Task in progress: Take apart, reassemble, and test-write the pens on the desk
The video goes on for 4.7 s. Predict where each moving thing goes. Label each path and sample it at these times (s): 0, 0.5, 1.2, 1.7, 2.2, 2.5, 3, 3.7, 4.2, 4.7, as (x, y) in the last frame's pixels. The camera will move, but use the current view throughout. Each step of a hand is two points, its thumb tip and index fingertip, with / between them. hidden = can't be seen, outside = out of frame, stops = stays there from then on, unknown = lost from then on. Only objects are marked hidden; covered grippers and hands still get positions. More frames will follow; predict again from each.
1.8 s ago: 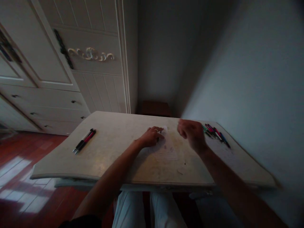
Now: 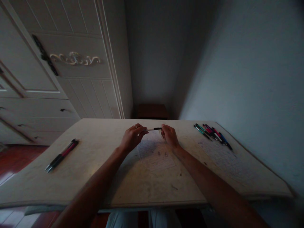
clear pen barrel with black clicker: (149, 130) (147, 132) (145, 131) (144, 132) (144, 133) (144, 133) (144, 132) (137, 131) stops
black pen grip section: (157, 129) (155, 129) (153, 132) (153, 131) (153, 132) (153, 133) (153, 132) (158, 130) stops
left hand: (147, 131)/(148, 130) (144, 128)/(144, 134) (140, 128)/(142, 131) (141, 128)/(143, 130) (141, 128)/(143, 131) (141, 128)/(143, 130) (142, 127)/(143, 130) (141, 130)/(140, 131) (140, 133)/(141, 133) (138, 133)/(140, 133)
right hand: (162, 124)/(163, 133) (159, 127)/(158, 130) (159, 126)/(159, 134) (156, 131)/(158, 126) (155, 133)/(156, 133) (156, 131)/(158, 129) (155, 131)/(156, 132) (160, 131)/(160, 130) stops

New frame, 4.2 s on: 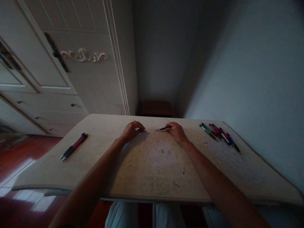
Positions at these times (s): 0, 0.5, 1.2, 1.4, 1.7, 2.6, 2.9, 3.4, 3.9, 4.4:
black pen grip section: (163, 129) (163, 128) (160, 128) (160, 128) (162, 128) (167, 127) (166, 128) (166, 128) (166, 126) (154, 132)
left hand: (145, 130)/(145, 130) (143, 130)/(144, 130) (149, 130)/(150, 129) (149, 130)/(149, 129) (146, 129)/(148, 129) (144, 127)/(146, 127) (144, 126)/(146, 126) (145, 128)/(145, 129) (144, 126)/(145, 128) (154, 134)/(154, 128)
right hand: (166, 129)/(165, 128) (165, 128)/(165, 128) (163, 127)/(162, 127) (163, 128)/(162, 128) (164, 128)/(164, 127) (169, 127)/(168, 126) (168, 127)/(167, 127) (168, 126)/(166, 126) (169, 124)/(169, 125) (158, 131)/(158, 129)

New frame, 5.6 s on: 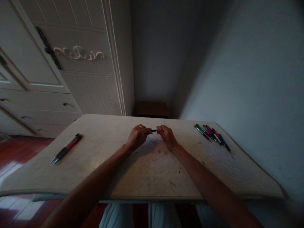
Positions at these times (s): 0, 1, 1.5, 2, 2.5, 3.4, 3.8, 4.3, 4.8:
black pen grip section: (154, 130) (155, 130) (155, 131) (154, 129) (153, 128) (151, 127) (150, 128) (152, 135) (149, 138)
small silver pen tip: hidden hidden hidden hidden hidden (156, 128) (159, 126) (162, 131) (161, 131)
left hand: (151, 131)/(153, 131) (154, 131)/(154, 131) (151, 131)/(153, 134) (154, 132)/(152, 127) (151, 129)/(150, 128) (146, 126)/(146, 128) (147, 128)/(147, 129) (149, 134)/(149, 134) (138, 122)/(138, 124)
right hand: (157, 127)/(158, 134) (158, 123)/(161, 134) (159, 124)/(162, 134) (160, 122)/(163, 132) (159, 123)/(159, 131) (157, 126)/(157, 132) (159, 126)/(160, 126) (164, 132)/(161, 132) (166, 130)/(161, 128)

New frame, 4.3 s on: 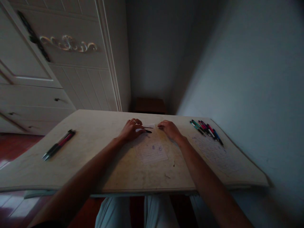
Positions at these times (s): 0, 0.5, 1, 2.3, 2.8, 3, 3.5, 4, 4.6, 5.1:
clear pen barrel with black clicker: (133, 127) (133, 127) (133, 127) (133, 127) (133, 127) (133, 128) (131, 128) (136, 130) (144, 130) (138, 132)
left hand: (145, 130)/(144, 129) (134, 118)/(134, 120) (107, 126)/(108, 122) (121, 134)/(124, 129) (135, 129)/(136, 122) (135, 129)/(135, 122) (134, 128)/(137, 124) (139, 130)/(141, 128) (143, 132)/(146, 132) (139, 124)/(140, 124)
right hand: (160, 128)/(157, 127) (162, 125)/(157, 124) (161, 123)/(160, 125) (161, 122)/(160, 124) (157, 126)/(154, 126) (156, 128)/(154, 128) (155, 128)/(153, 128) (146, 134)/(143, 131) (149, 135)/(146, 130) (150, 129)/(146, 126)

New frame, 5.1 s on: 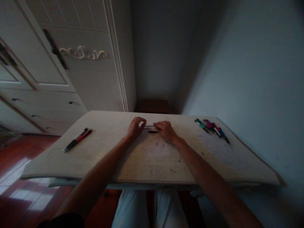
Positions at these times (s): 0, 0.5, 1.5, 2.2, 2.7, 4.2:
thin ink refill: (150, 126) (149, 126) (151, 129) (150, 128) (155, 123) (155, 125)
right hand: (155, 127)/(152, 125) (157, 128)/(153, 125) (157, 128)/(154, 127) (156, 128)/(157, 129) (160, 127)/(158, 126) (160, 125)/(158, 125)

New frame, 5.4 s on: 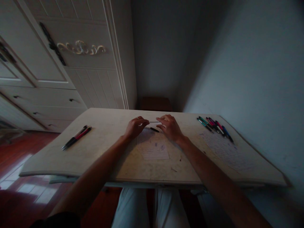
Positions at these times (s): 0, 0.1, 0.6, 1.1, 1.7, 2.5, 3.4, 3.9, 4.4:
thin ink refill: (154, 122) (155, 120) (151, 117) (152, 121) (152, 121) (153, 120) (154, 121) (154, 122) (160, 119)
left hand: (148, 123)/(149, 123) (147, 121)/(148, 121) (143, 118)/(143, 118) (145, 120)/(145, 120) (144, 120)/(145, 119) (145, 120)/(145, 119) (146, 121)/(147, 121) (147, 123)/(148, 120) (147, 126)/(147, 119)
right hand: (158, 125)/(155, 119) (159, 122)/(157, 116) (152, 137)/(151, 138) (153, 135)/(153, 134) (162, 120)/(162, 122) (163, 122)/(160, 121) (162, 123)/(159, 123) (159, 124)/(157, 123) (166, 120)/(163, 119)

